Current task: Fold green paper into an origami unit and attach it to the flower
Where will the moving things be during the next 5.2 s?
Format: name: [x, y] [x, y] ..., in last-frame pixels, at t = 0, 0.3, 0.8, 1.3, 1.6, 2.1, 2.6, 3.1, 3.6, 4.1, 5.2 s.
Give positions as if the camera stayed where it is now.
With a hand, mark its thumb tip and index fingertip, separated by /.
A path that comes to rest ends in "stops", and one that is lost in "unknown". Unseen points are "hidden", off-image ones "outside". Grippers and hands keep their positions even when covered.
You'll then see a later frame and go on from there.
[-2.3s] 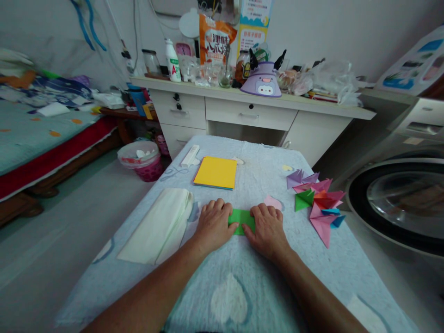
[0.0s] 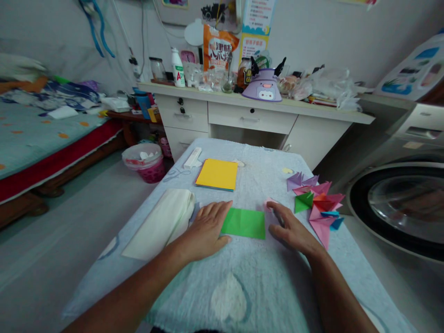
green origami paper sheet: [242, 223] [243, 225] [243, 217] [246, 214] [246, 216] [242, 217] [241, 215] [247, 206] [247, 208] stops
left hand: [226, 236]/[233, 204] [233, 237]/[239, 203] [230, 224]/[234, 213] [218, 220]/[229, 221] [219, 218]/[227, 221] [217, 214]/[226, 218] [215, 212]/[225, 207] [225, 217]/[233, 213] [227, 219]/[235, 217] [221, 218]/[228, 215] [226, 227]/[226, 231]
right hand: [273, 227]/[267, 205] [262, 225]/[261, 218] [266, 217]/[267, 217] [261, 223]/[259, 211] [266, 221]/[260, 210] [270, 222]/[260, 216] [267, 223]/[261, 221] [269, 220]/[264, 220] [263, 225]/[256, 223] [253, 233]/[245, 226] [252, 231]/[254, 239]

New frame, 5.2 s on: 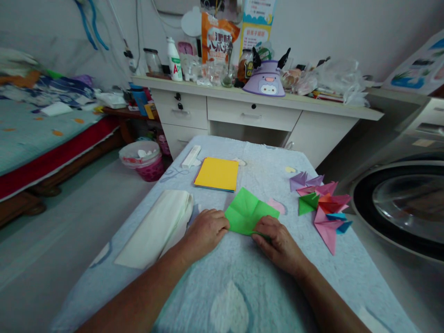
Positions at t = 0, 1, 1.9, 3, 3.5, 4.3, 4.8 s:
left hand: [226, 229]/[227, 234] [222, 228]/[223, 231] [222, 226]/[221, 229] [222, 226]/[220, 229] [223, 227]/[232, 224] [232, 241]/[244, 231] [231, 242]/[243, 233]
right hand: [254, 235]/[256, 243] [258, 232]/[263, 233] [259, 227]/[266, 232] [259, 226]/[265, 231] [261, 225]/[265, 229] [263, 224]/[265, 228] [266, 225]/[269, 227]

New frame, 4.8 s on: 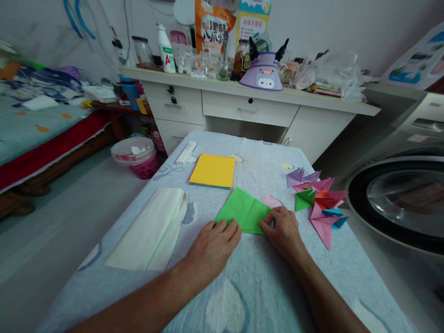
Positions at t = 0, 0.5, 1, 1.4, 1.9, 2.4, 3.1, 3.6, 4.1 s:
left hand: [228, 239]/[240, 230] [229, 239]/[240, 230] [230, 238]/[239, 230] [219, 238]/[230, 229] [197, 239]/[214, 228] [217, 248]/[224, 242] [221, 243]/[227, 233] [217, 242]/[217, 237] [227, 231]/[228, 227]
right hand: [262, 221]/[266, 224] [261, 221]/[259, 218] [248, 234]/[240, 231] [244, 235]/[240, 233] [245, 236]/[240, 232] [243, 238]/[238, 230] [239, 257]/[238, 230] [267, 264]/[264, 238] [277, 238]/[275, 235]

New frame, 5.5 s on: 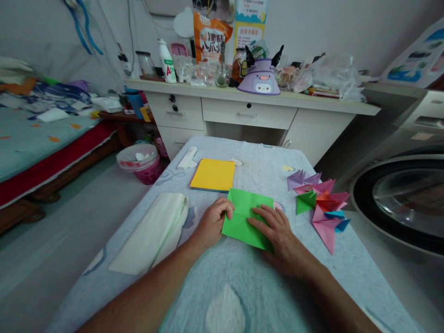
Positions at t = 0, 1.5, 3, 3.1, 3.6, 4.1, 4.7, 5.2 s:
left hand: [229, 219]/[229, 221] [227, 231]/[225, 234] [220, 224]/[219, 227] [219, 224]/[219, 228] [216, 227]/[219, 229] [219, 225]/[219, 229] [217, 230]/[220, 233] [220, 229]/[221, 231]
right hand: [265, 248]/[247, 221] [260, 242]/[254, 245] [259, 235]/[259, 237] [259, 236]/[260, 238] [255, 234]/[259, 239] stops

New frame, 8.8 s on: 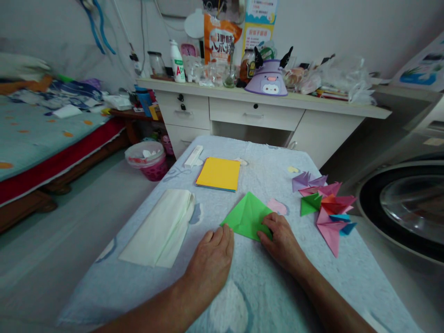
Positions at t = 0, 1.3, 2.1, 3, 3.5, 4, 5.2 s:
left hand: [223, 248]/[232, 233] [223, 250]/[233, 235] [222, 250]/[229, 234] [236, 257]/[241, 251] [250, 258]/[248, 235] [251, 257]/[253, 237] [243, 257]/[239, 232]
right hand: [260, 232]/[261, 233] [261, 231]/[260, 232] [261, 232]/[261, 233] [261, 231]/[260, 231] [263, 231]/[264, 227] [263, 232]/[259, 234] [259, 237]/[266, 205]

